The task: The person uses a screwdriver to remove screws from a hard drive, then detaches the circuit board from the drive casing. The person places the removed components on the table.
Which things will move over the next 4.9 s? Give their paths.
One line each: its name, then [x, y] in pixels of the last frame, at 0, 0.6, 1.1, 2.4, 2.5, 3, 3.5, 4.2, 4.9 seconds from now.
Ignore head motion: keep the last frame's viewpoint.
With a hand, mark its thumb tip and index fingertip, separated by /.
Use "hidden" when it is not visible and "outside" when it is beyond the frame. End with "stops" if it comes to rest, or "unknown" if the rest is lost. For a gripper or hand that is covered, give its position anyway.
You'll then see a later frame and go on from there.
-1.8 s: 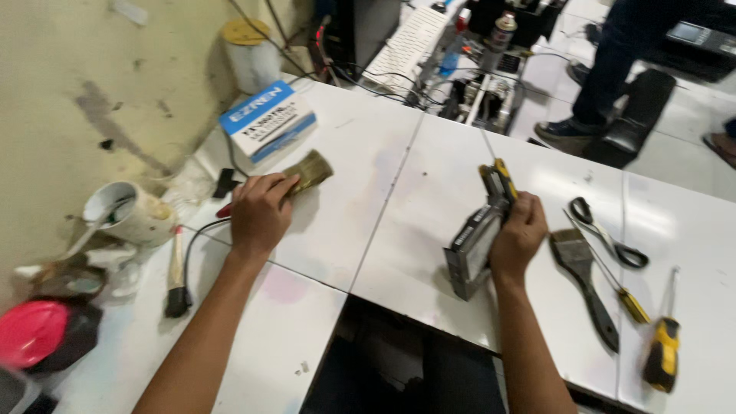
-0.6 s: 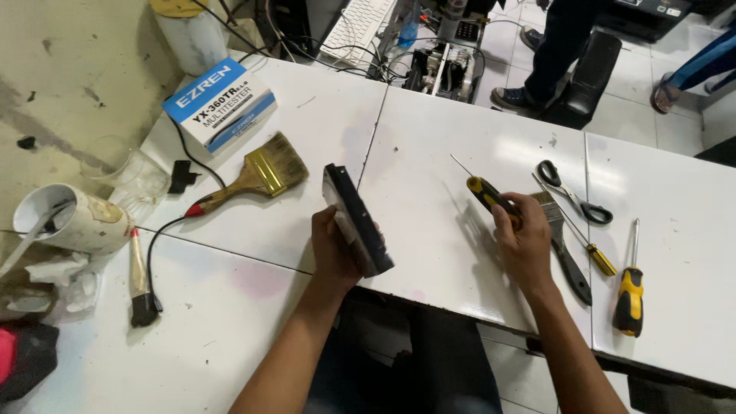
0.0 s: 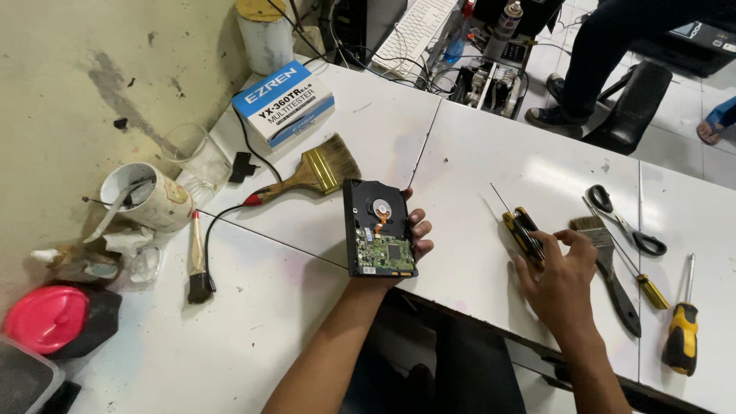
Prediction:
black hard drive with green circuit board: [381, 229] [386, 232] [403, 240] [447, 244] stops
yellow and black folding screwdriver set: [527, 237] [524, 238] [524, 238] [524, 238] [524, 238] [516, 234] [529, 237] [482, 246] [475, 239]
left hand: [367, 211]/[408, 191] [378, 204]/[428, 193] [393, 196]/[441, 192] [430, 215]/[423, 189] [429, 216]/[423, 189] [418, 216]/[418, 180] [415, 217]/[426, 197] stops
right hand: [518, 259]/[535, 234] [509, 254]/[526, 238] [414, 275]/[411, 261] [471, 252]/[479, 256] [473, 251]/[477, 257] [500, 248]/[509, 241] [530, 244]/[533, 234] [475, 248]/[481, 237] [467, 239]/[470, 232]

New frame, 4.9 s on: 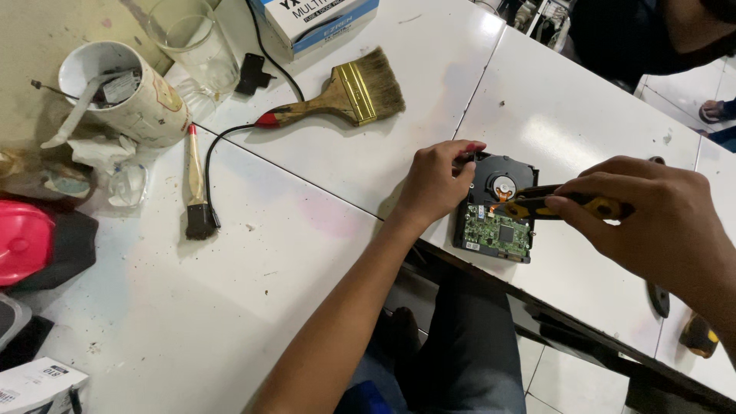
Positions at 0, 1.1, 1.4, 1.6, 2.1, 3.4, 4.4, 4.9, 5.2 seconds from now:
black hard drive with green circuit board: [498, 207] [498, 209] [510, 205] [517, 203] stops
yellow and black folding screwdriver set: [567, 205] [542, 188] [548, 187] [557, 186] [550, 189] [550, 196] [552, 186] stops
left hand: [469, 163]/[484, 146] [473, 164]/[485, 149] [476, 168]/[486, 148] [497, 184]/[488, 161] [492, 184]/[494, 163] stops
right hand: [554, 202]/[557, 194] [522, 174]/[587, 175] [525, 188]/[551, 189] [536, 188]/[572, 184] [538, 171]/[599, 176] [523, 175]/[579, 163] [529, 186]/[547, 165] [532, 168]/[555, 181] [545, 158]/[614, 177]

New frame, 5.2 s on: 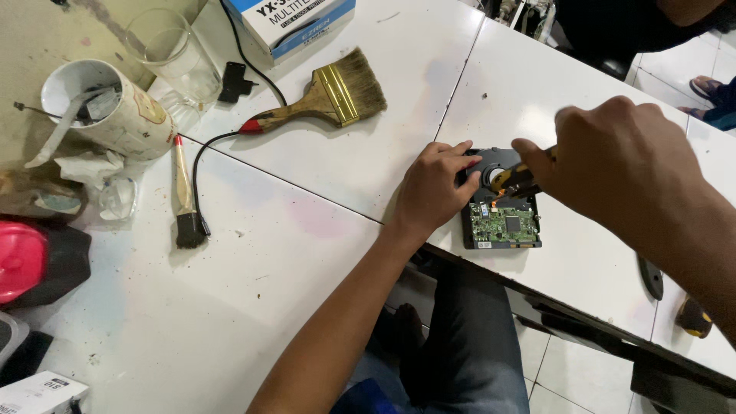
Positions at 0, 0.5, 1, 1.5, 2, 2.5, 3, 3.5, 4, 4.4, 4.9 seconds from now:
yellow and black folding screwdriver set: [531, 173] [533, 178] [542, 183] [530, 165] [532, 166] [523, 165] [519, 175] [509, 168] [521, 162] [557, 157] [585, 184]
left hand: [475, 175]/[480, 156] [477, 176]/[482, 157] [476, 175]/[481, 158] [476, 173]/[483, 159] [474, 169]/[482, 156] [466, 163]/[473, 148] stops
right hand: [523, 148]/[592, 163] [510, 178]/[505, 171] [523, 172]/[583, 167] [519, 169]/[528, 134] [532, 161]/[529, 144] [508, 151]/[519, 122] [514, 142]/[552, 135] [505, 172]/[498, 155] [507, 133]/[530, 128] [557, 140]/[560, 141] [586, 197]/[610, 195]

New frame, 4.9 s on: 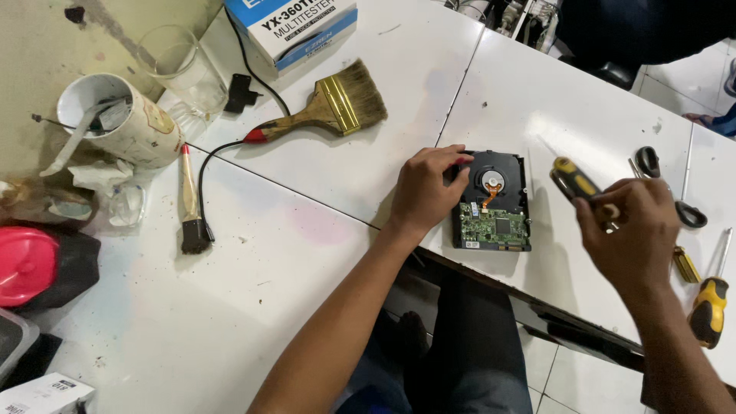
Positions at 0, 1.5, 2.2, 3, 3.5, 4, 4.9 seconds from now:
yellow and black folding screwdriver set: [583, 193] hidden [549, 215] [575, 216] [581, 246] [558, 240] [524, 213]
right hand: [583, 206]/[607, 205] [478, 195]/[475, 192] [547, 155]/[547, 157] [567, 234]/[573, 206] [574, 266]/[579, 228] [547, 257]/[551, 222] [507, 217]/[538, 215]

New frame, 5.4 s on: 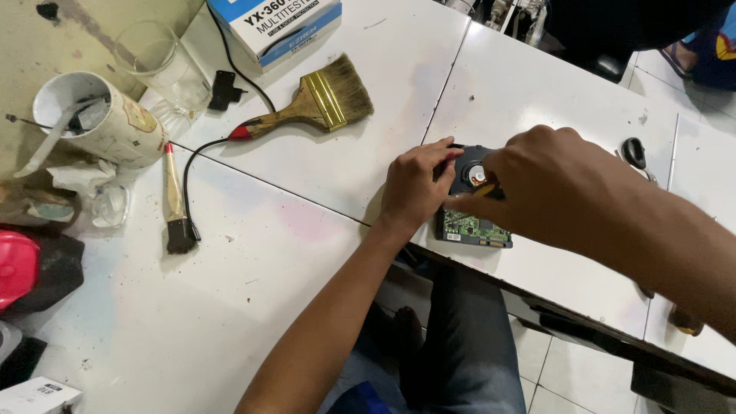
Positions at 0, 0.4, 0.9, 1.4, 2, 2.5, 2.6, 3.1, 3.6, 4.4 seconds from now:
yellow and black folding screwdriver set: [498, 192] [482, 201] [469, 208] [504, 208] [504, 200] [481, 199] [489, 200] [498, 196] [492, 201] [489, 193]
right hand: [457, 213]/[529, 200] [460, 187]/[520, 189] [446, 224]/[447, 196] [473, 223]/[486, 210] [480, 218]/[524, 200] [508, 183]/[504, 188] [516, 187]/[510, 171] [462, 196]/[507, 178] [474, 218]/[470, 189] [446, 186]/[460, 145]

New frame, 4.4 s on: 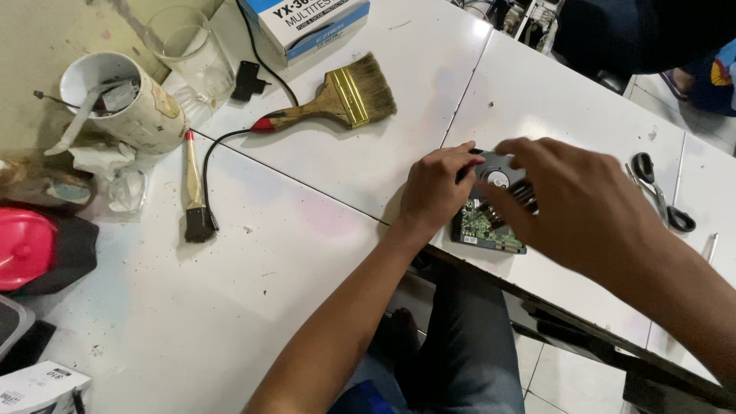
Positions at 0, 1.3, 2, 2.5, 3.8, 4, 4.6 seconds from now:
yellow and black folding screwdriver set: [517, 199] [509, 203] [529, 191] [537, 206] [526, 203] [537, 211] [587, 222]
right hand: [480, 190]/[494, 151] [502, 188]/[499, 185] [524, 170]/[538, 165] [518, 212]/[515, 177] [503, 195]/[527, 198] [516, 229]/[521, 200] [591, 227]/[602, 219]

